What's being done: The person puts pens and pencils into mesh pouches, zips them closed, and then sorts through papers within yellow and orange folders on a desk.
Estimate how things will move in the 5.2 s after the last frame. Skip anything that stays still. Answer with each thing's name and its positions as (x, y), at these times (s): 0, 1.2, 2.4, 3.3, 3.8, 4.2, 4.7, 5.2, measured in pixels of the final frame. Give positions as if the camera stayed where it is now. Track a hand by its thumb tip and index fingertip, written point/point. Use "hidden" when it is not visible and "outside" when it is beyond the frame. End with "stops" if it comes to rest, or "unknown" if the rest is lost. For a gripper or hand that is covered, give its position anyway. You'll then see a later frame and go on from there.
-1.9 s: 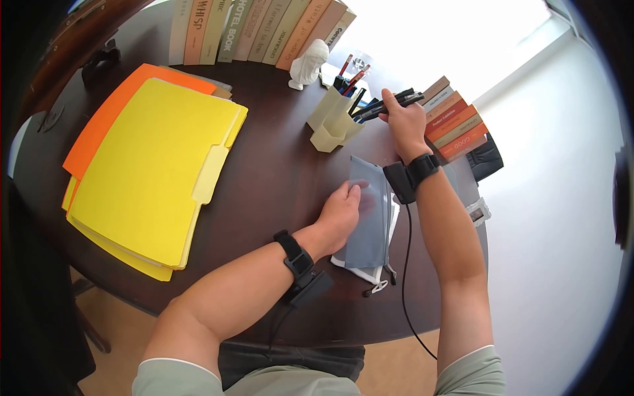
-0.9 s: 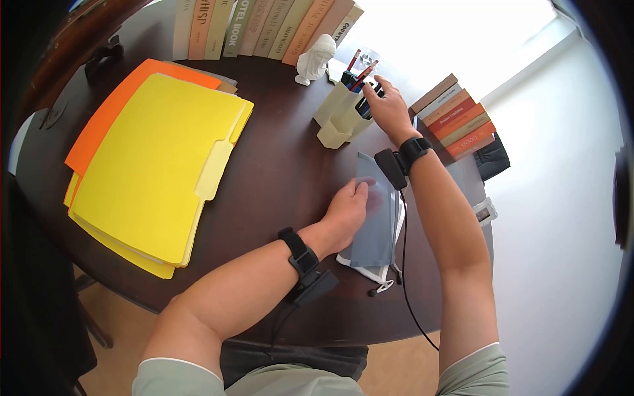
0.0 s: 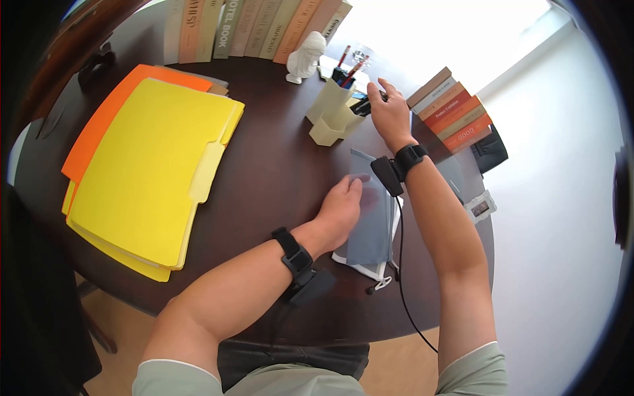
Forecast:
gray mesh pouch: (372, 209) (360, 210) (372, 223) (435, 197) stops
white mesh pouch: (374, 267) (374, 267) (386, 224) (437, 204) stops
white mesh pouch: hidden (448, 220) (465, 228) (465, 228) (455, 226) (457, 244) (461, 253) (433, 217)
bunch of blue pens: hidden (447, 216) (454, 220) (454, 220) (447, 218) (450, 238) (450, 245) (408, 216)
left hand: (358, 181)/(369, 181) (360, 181)/(366, 180) (370, 199)/(374, 189) (378, 196)/(378, 185) (380, 200)/(382, 190) (381, 201)/(383, 193) (382, 205)/(387, 201) (390, 195)/(393, 199)
right hand: (371, 85)/(381, 81) (447, 235)/(457, 233) (402, 224)/(419, 201) (456, 223)/(468, 219) (444, 229)/(454, 231) (449, 251)/(463, 253) (458, 261)/(457, 260) (432, 240)/(433, 234)

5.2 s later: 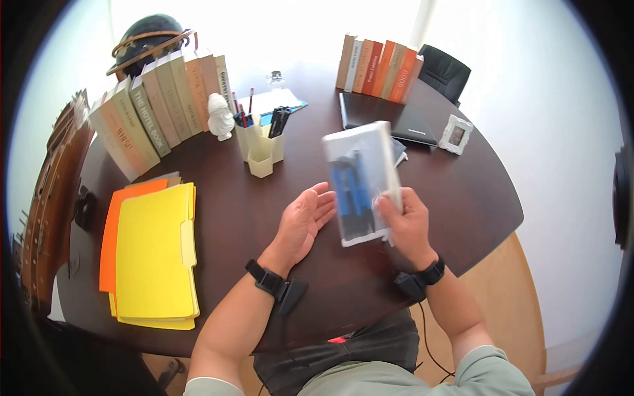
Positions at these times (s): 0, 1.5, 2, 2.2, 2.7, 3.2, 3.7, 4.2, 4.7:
white mesh pouch: (363, 184) (298, 193) (313, 198) (313, 198) (324, 204) (323, 204) (321, 203) (324, 198) (328, 188)
bunch of blue pens: (352, 193) (292, 197) (308, 210) (309, 209) (318, 209) (316, 209) (314, 206) (317, 196) (323, 194)
left hand: (312, 190)/(329, 187) (272, 181)/(307, 187) (292, 182)/(321, 200) (297, 183)/(320, 195) (318, 192)/(325, 192) (314, 192)/(325, 192) (315, 190)/(317, 185) (335, 203)/(301, 179) (338, 210)/(313, 182)
right hand: (381, 202)/(382, 196) (344, 242)/(342, 237) (345, 236)/(345, 231) (342, 237)/(344, 230) (340, 244)/(342, 236) (347, 223)/(350, 217) (344, 227)/(344, 222) (358, 202)/(356, 197) (359, 196)/(358, 192)

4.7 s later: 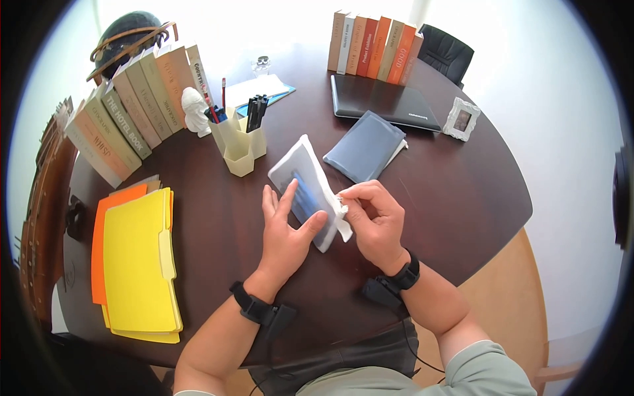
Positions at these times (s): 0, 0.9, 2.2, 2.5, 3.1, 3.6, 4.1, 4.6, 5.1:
white mesh pouch: (307, 193) (303, 195) (302, 210) (307, 203) (321, 189) (319, 192) (318, 196) (333, 210) (337, 213)
bunch of blue pens: (305, 197) (295, 197) (293, 219) (300, 210) (312, 203) (306, 207) (308, 207) (323, 213) (330, 215)
left hand: (323, 215)/(294, 182) (318, 229)/(310, 230) (340, 251)/(330, 249) (334, 233)/(321, 218) (287, 200)/(306, 192) (288, 200)/(311, 196) (292, 200)/(314, 196) (305, 205)/(324, 200) (309, 206)/(325, 197)
right hand: (346, 201)/(344, 197) (334, 203)/(332, 198) (326, 205)/(334, 167) (329, 204)/(325, 177) (346, 197)/(338, 167) (356, 181)/(343, 167) (348, 191)/(349, 171) (334, 214)/(345, 185) (328, 214)/(334, 189)

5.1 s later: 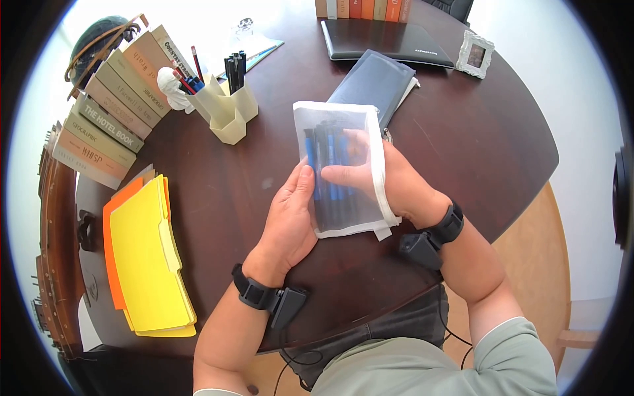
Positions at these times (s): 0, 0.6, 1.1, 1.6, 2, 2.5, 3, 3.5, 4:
white mesh pouch: (343, 169) (347, 167) (341, 163) (321, 158) (325, 157) (323, 174) (322, 172) (320, 172) (314, 168)
bunch of blue pens: (333, 173) (338, 178) (344, 172) (363, 148) (355, 153) (353, 160) (348, 166) (349, 170) (355, 155)
left hand: (307, 165)/(327, 152) (310, 168)/(323, 149) (299, 165)/(319, 149) (280, 165)/(302, 148) (285, 163)/(311, 151) (276, 157)/(307, 144) (274, 159)/(308, 145) (272, 161)/(307, 144) (265, 160)/(302, 142)
right hand: (329, 173)/(336, 141) (325, 167)/(342, 142) (331, 161)/(332, 145) (355, 134)/(349, 136) (352, 131)/(344, 135) (341, 144)/(337, 142) (331, 153)/(331, 143) (332, 158)/(334, 154) (347, 138)/(347, 136)

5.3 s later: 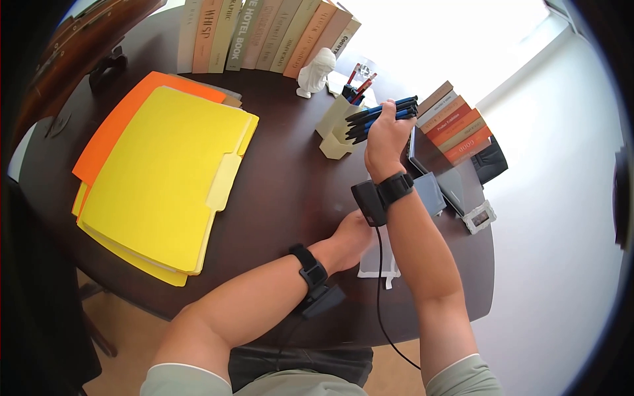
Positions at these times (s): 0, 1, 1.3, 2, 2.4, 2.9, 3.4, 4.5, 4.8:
white mesh pouch: (380, 247) (377, 248) (376, 250) (382, 247) (384, 238) (385, 231) (387, 229) (393, 231) (400, 238)
bunch of blue pens: (379, 119) (365, 121) (363, 121) (356, 130) (353, 132) (358, 130) (364, 130) stops
left hand: (387, 213)/(394, 214) (382, 209)/(390, 215) (385, 212)/(391, 217) (389, 215)/(394, 217) (382, 209)/(392, 211) (378, 207)/(390, 210) (377, 206)/(389, 209) (379, 202)/(382, 201) (387, 202)/(391, 206)
right hand: (389, 103)/(394, 106) (369, 107)/(380, 114) (361, 111)/(378, 115) (358, 115)/(381, 101) (359, 119)/(365, 113) (364, 116)/(369, 112) (395, 114)/(398, 108) (415, 238)/(412, 222) (412, 250)/(424, 220)

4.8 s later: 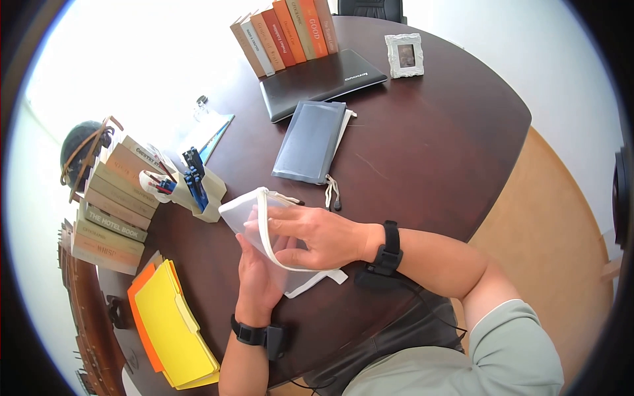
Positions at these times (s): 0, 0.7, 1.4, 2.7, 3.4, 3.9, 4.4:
white mesh pouch: (277, 242) (288, 244) (289, 245) (275, 242) (239, 249) (249, 233) (264, 261)
left hand: (237, 232)/(265, 209) (242, 233)/(281, 219) (242, 232)/(276, 211) (229, 238)/(252, 211) (207, 247)/(227, 213) (204, 243)/(226, 209) (212, 247)/(245, 220)
right hand: (280, 254)/(252, 224) (282, 275)/(256, 245) (300, 281)/(258, 251) (277, 232)/(259, 212) (268, 281)/(240, 265) (200, 190)/(197, 196) (197, 202)/(205, 165)

